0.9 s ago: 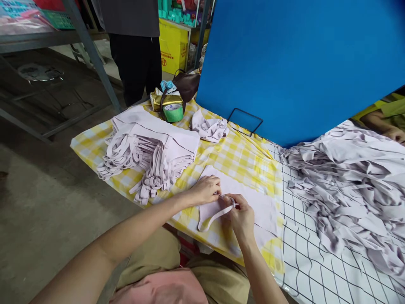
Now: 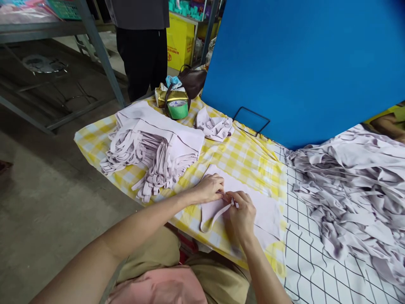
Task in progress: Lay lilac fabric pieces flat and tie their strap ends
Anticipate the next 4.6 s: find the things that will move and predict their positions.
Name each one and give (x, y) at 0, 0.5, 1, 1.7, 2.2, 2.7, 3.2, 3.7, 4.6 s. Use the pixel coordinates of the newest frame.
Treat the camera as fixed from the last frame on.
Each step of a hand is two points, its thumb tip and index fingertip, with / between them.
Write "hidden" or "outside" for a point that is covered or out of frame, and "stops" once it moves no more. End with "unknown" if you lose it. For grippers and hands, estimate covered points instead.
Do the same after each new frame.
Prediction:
lilac camisole with straps: (242, 199) (243, 200) (243, 198) (243, 205) (243, 205) (243, 205) (243, 205) (240, 204) (263, 206)
left hand: (223, 195)/(222, 197) (224, 197)/(223, 198) (224, 198)/(224, 198) (213, 193)/(222, 185) (224, 197)/(232, 183) (217, 189)/(220, 176) (215, 196)/(222, 181) (212, 172)/(207, 165) (227, 174)/(220, 177)
right hand: (234, 203)/(223, 196) (235, 206)/(225, 203) (232, 201)/(225, 200) (204, 260)/(208, 235) (257, 223)/(254, 208) (264, 215)/(265, 202) (263, 214)/(263, 200) (277, 212)/(276, 216) (322, 222)/(316, 223)

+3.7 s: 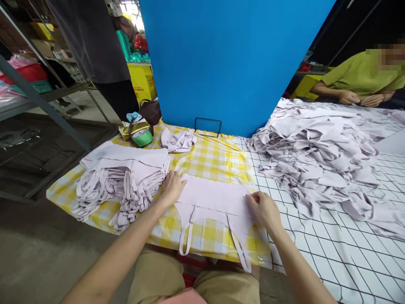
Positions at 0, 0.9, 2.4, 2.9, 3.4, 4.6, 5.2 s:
lilac camisole with straps: (213, 201) (216, 194) (124, 159) stops
lilac camisole with straps: hidden hidden hidden hidden (293, 126) (268, 204) (201, 214)
left hand: (184, 182)/(180, 177) (182, 178)/(180, 183) (111, 142)/(108, 138) unknown
right hand: (249, 195)/(251, 199) (265, 189)/(267, 192) (215, 171)/(214, 165) (306, 141)/(304, 130) (289, 131)/(284, 135) (318, 133)/(303, 132) (214, 194)/(208, 190)

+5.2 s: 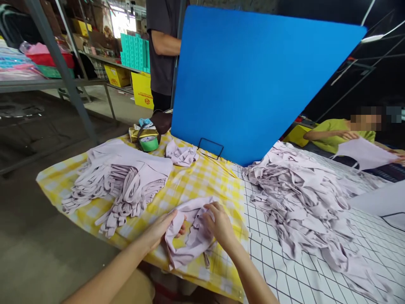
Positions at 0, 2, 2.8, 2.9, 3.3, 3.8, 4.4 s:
lilac camisole with straps: (191, 231) (241, 256) (203, 234) (203, 234) (200, 239) stops
left hand: (180, 210)/(184, 221) (176, 217)/(172, 219) (173, 240)/(181, 237) (169, 238)/(179, 238) (160, 228)/(167, 231) (166, 234)/(176, 229) (178, 223)/(180, 226)
right hand: (207, 214)/(202, 208) (294, 231)/(292, 242) (244, 253)/(237, 245) (245, 253)/(238, 246) (244, 255)/(236, 251) (216, 276)/(220, 281) (213, 270)/(217, 276)

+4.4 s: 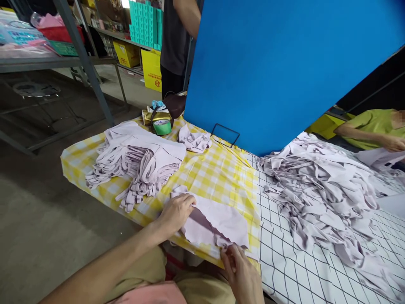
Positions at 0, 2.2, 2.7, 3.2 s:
lilac camisole with straps: (213, 225) (213, 234) (220, 285) (271, 272)
left hand: (192, 206)/(194, 209) (226, 288)/(220, 289) (247, 294)/outside (221, 229)/(214, 225)
right hand: (224, 251)/(227, 256) (222, 260)/(219, 276) unknown

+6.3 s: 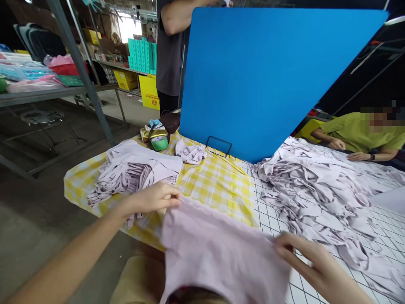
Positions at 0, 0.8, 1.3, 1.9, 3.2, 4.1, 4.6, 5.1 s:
lilac camisole with straps: (225, 252) (215, 214) (213, 213) (218, 219) (218, 219) hidden hidden (219, 220)
left hand: (171, 207)/(167, 211) (191, 188)/(196, 176) (178, 200)/(187, 196) (188, 209)/(193, 202) (200, 212)/(205, 199) (242, 252)/(247, 237) (252, 264)/(259, 250) (267, 274)/(260, 291)
right hand: (265, 243)/(262, 248) (247, 202)/(242, 201) (245, 230)/(238, 219) (254, 237)/(242, 224) (248, 273)/(242, 281) unknown

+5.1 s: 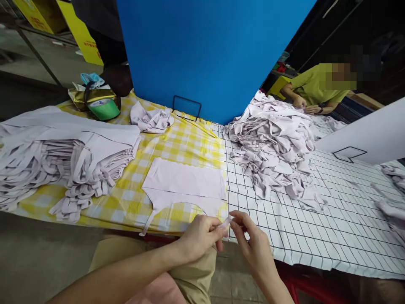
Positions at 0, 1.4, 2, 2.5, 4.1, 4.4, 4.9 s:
left hand: (229, 228)/(223, 243) (203, 191)/(202, 192) (202, 190)/(202, 192) (201, 191)/(200, 193) (164, 201)/(175, 189) (164, 199)/(175, 187) (152, 259)/(167, 243)
right hand: (233, 223)/(229, 219) (214, 193)/(207, 193) (211, 190)/(204, 191) (208, 191)/(201, 191) unknown

